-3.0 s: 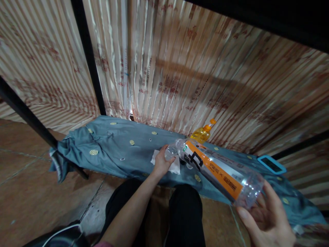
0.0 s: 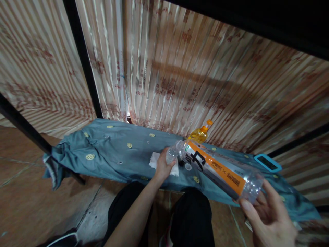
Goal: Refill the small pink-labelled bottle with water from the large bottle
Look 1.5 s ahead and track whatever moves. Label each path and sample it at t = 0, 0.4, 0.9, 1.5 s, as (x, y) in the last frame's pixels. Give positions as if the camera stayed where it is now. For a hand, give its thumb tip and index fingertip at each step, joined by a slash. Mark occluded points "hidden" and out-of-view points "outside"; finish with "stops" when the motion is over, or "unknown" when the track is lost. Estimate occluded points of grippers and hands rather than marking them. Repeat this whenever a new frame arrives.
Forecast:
right hand: (238, 195)/(260, 176) (237, 195)/(257, 177) (236, 194)/(261, 173) (238, 192)/(261, 169)

